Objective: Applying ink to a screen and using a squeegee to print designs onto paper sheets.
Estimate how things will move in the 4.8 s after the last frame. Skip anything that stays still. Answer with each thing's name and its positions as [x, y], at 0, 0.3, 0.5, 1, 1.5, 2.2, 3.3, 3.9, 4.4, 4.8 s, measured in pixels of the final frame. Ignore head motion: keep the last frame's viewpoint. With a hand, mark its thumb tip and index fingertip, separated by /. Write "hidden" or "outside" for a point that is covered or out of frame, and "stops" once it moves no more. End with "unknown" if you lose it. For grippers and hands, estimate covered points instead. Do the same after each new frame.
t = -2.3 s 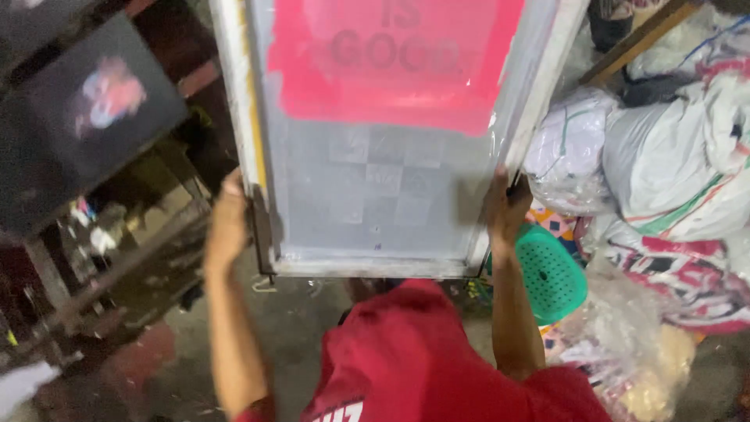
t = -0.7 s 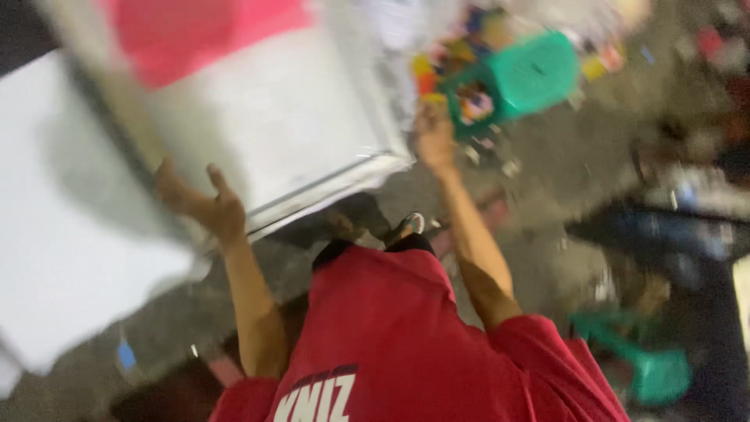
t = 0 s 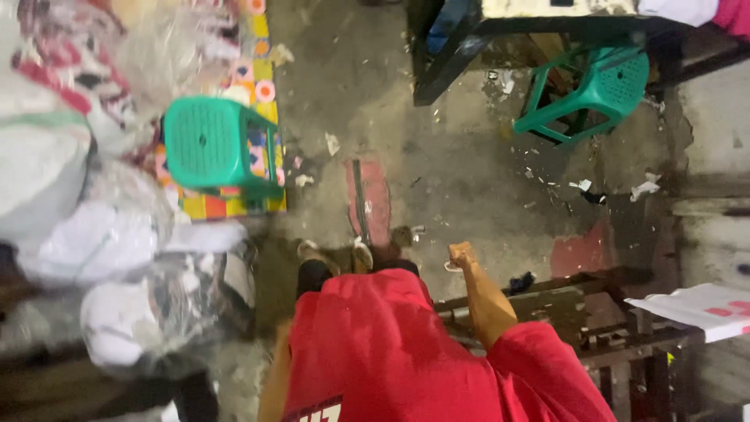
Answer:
left hand: [300, 314]/[303, 330] [302, 174]/[302, 191] [284, 74]/[283, 94] outside outside outside outside outside outside outside
right hand: [462, 255]/[455, 255] [376, 191]/[376, 196] [362, 97]/[365, 107] outside outside outside outside outside outside unknown

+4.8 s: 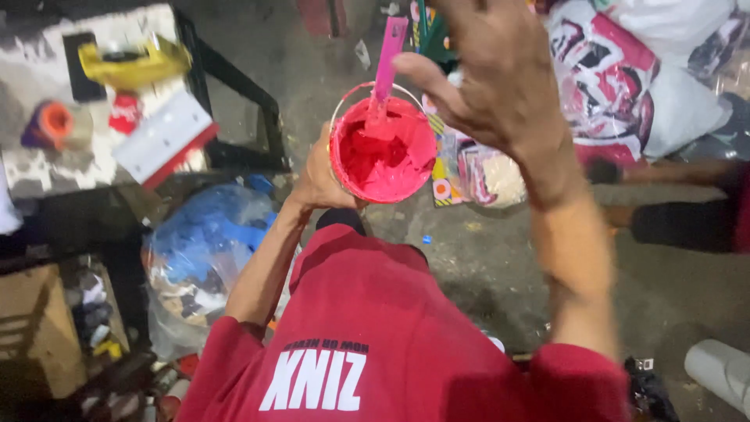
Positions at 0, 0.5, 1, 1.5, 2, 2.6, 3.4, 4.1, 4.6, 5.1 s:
white tub of pink ink: [382, 150] outside outside outside outside outside outside outside outside outside
pink plastic spatula: [386, 76] outside outside outside hidden outside outside outside outside outside
left hand: [376, 201]/[357, 113] outside outside outside unknown

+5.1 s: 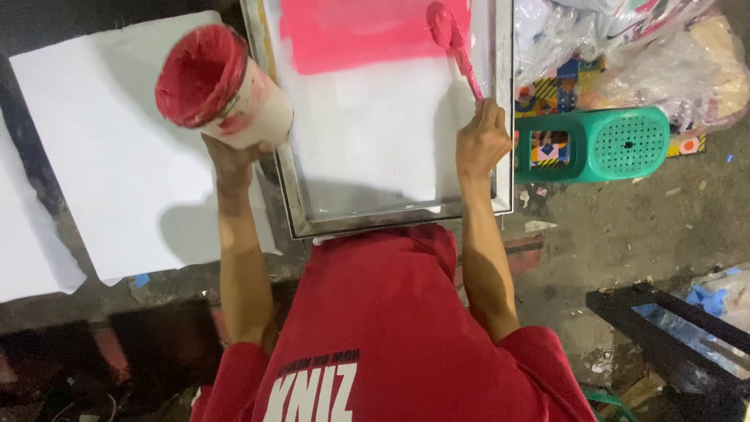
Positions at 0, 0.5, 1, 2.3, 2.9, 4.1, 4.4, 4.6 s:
white tub of pink ink: [225, 90] [241, 109] [231, 112] [281, 116] [311, 137] [384, 99] [407, 123] [416, 136]
pink plastic spatula: [462, 59] [428, 59] [362, 79] [385, 131] [410, 125] [496, 106] [509, 95] [509, 99]
left hand: [269, 130]/[230, 73] [287, 157]/[224, 103] [277, 161]/[225, 103] [300, 167]/[229, 92] [296, 143]/[269, 93] [366, 160]/[333, 64] [378, 176]/[366, 99] [383, 186]/[385, 114]
right hand: [483, 103]/[482, 104] [450, 100]/[450, 98] [381, 121]/[382, 114] [477, 152]/[453, 162] [505, 135]/[480, 129] [567, 104]/[550, 123] [571, 86]/[581, 112] [573, 93]/[571, 105]

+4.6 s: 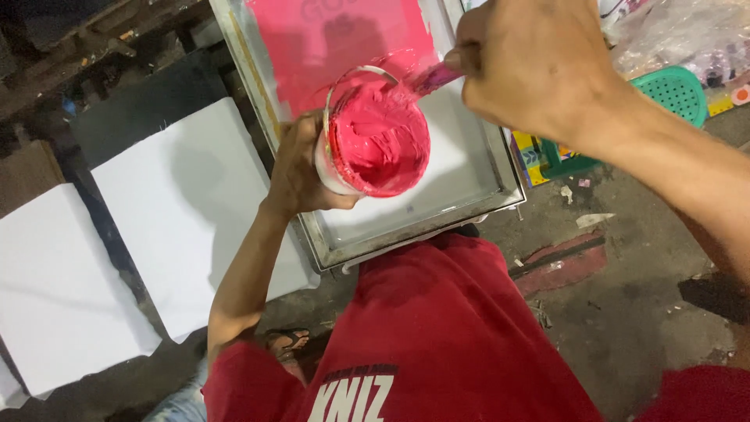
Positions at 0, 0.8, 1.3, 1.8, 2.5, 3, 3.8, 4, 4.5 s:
white tub of pink ink: [373, 138] [360, 149] [364, 123] [324, 52] [284, 63] [233, 100] [233, 136] stops
pink plastic spatula: [424, 82] [397, 131] [432, 141] [422, 80] [414, 71] [345, 110] [347, 125] [383, 109] [390, 110]
left hand: [360, 189]/[338, 125] [329, 192]/[324, 105] [358, 142]/[303, 95] [343, 93]/[267, 49] [297, 93]/[234, 46] [258, 135]/[196, 107] [264, 164]/[199, 144] [263, 167]/[197, 148] [267, 162]/[197, 147]
right hand: [473, 61]/[477, 71] [487, 130]/[482, 149] [485, 141]/[481, 149] [466, 90]/[458, 109] [445, 102]/[444, 102] [375, 143]/[371, 137] [381, 162]/[373, 147] [415, 152]/[405, 136] [393, 168]/[391, 143]

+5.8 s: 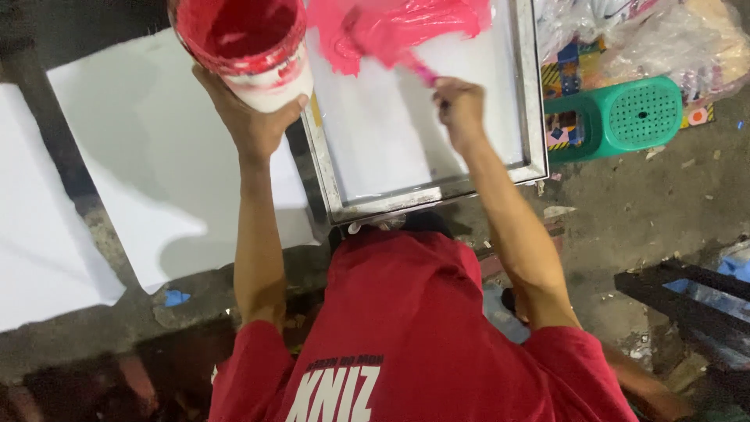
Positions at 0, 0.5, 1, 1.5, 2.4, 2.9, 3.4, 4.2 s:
white tub of pink ink: [250, 47] [252, 73] [311, 72] [446, 66] outside outside outside outside
pink plastic spatula: [404, 59] [447, 48] [487, 82] [586, 87] outside outside outside outside
left hand: [305, 92]/[216, 49] [301, 122]/[216, 80] [344, 129]/[278, 65] [462, 130]/[434, 49] outside outside outside outside
right hand: [437, 89]/[435, 85] [475, 76]/[472, 77] [506, 118]/[501, 119] [660, 128]/[654, 130] [709, 255]/[695, 255] [702, 279]/[685, 277] outside outside

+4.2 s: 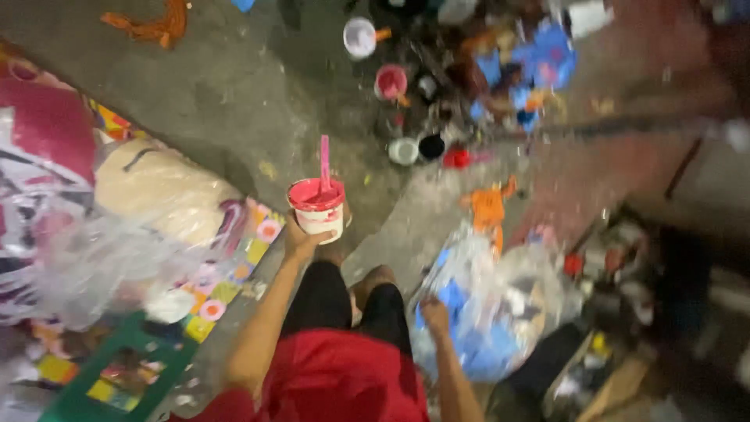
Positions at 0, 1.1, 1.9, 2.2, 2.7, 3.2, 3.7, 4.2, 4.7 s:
white tub of pink ink: [318, 209] [340, 95] [340, 95] hidden hidden hidden hidden hidden hidden
pink plastic spatula: [325, 166] [326, 63] hidden hidden hidden hidden hidden hidden hidden
left hand: [343, 229]/[306, 201] [287, 188]/[290, 173] outside outside outside outside outside outside outside
right hand: [424, 296]/[426, 295] [385, 190]/[393, 166] [415, 260]/[404, 244] [351, 408]/[351, 395] outside outside outside outside outside

